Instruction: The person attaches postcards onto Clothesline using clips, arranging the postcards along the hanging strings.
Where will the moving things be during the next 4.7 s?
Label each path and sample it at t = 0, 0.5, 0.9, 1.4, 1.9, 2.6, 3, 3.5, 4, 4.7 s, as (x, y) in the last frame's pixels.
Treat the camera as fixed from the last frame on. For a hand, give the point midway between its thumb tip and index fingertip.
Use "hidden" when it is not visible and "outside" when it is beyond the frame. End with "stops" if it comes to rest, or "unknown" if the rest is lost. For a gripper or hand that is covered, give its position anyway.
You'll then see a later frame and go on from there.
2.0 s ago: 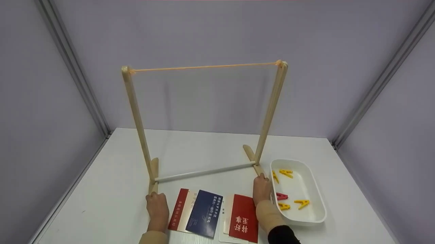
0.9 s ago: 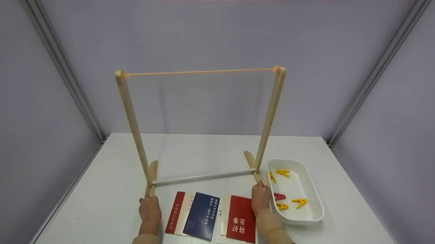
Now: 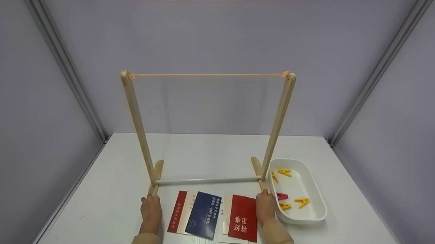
navy blue postcard: (204, 215) (204, 215) (204, 215) (204, 215) (205, 215) (205, 207) (204, 203) (204, 199) stops
red postcard with large characters: (243, 218) (243, 218) (243, 218) (243, 218) (244, 217) (240, 207) (239, 202) (238, 198) stops
cream postcard with red stripe: (181, 213) (181, 213) (181, 213) (181, 213) (182, 210) (183, 206) (184, 202) stops
pale peach postcard with red print: (228, 218) (228, 218) (228, 218) (228, 218) (227, 216) (226, 207) (225, 202) (225, 198) stops
white postcard: (221, 228) (221, 228) (221, 228) (221, 228) (221, 224) (221, 215) (221, 210) stops
left hand: (152, 202) (152, 203) (151, 203) (151, 205) (191, 222) (197, 218) (197, 214) (198, 210) (209, 206) (270, 199)
right hand: (262, 198) (264, 205) (265, 208) (268, 211) (238, 221) unknown

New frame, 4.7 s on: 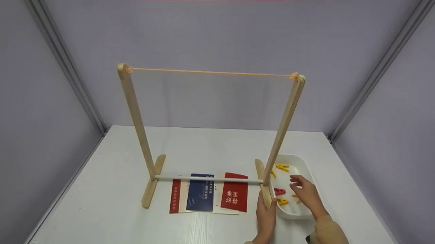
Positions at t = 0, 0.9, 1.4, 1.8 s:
left hand: (267, 195) (276, 198) stops
right hand: (289, 180) (275, 171) unknown

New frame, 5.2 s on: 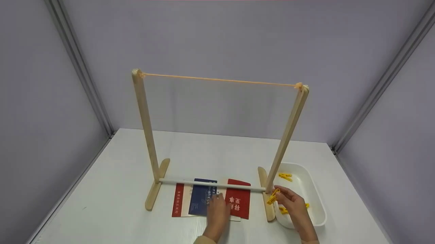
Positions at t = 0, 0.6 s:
yellow clothespin: (273, 197) (267, 204)
left hand: (226, 200) (204, 195)
right hand: (275, 188) (268, 195)

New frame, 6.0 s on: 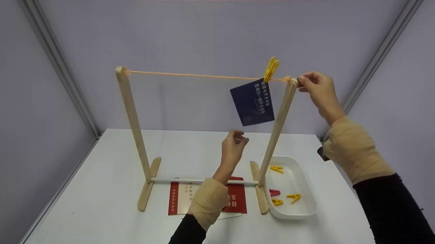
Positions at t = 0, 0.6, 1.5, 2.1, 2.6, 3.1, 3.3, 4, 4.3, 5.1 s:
yellow clothespin: (277, 169) (277, 169) (277, 169) (277, 169) (277, 169) (277, 163) (279, 162) (280, 176) (277, 185) (267, 198)
left hand: (245, 137) (259, 183) (273, 202) (274, 203) (274, 203) (273, 202) (274, 202) (273, 202) (272, 202) (236, 217)
right hand: (298, 78) (287, 130) (279, 163) (281, 171) (281, 171) (281, 159) (283, 157) (283, 171) (281, 180) (270, 193)

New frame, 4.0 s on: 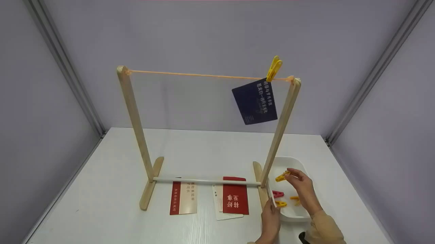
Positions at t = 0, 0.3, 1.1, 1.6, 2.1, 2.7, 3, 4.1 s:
red postcard with large characters: (235, 196) (235, 196) (241, 200) (244, 204) (243, 205) (235, 202) (236, 194) (233, 175)
yellow clothespin: (282, 177) (279, 186) (268, 200) (272, 200) (276, 202) (280, 201) (279, 197) (272, 155)
left hand: (275, 202) (275, 203) (238, 217) (248, 214) (246, 215) (237, 202) (232, 191) (222, 173)
right hand: (286, 172) (283, 181) (272, 193) (276, 195) (281, 196) (285, 195) (284, 191) (278, 151)

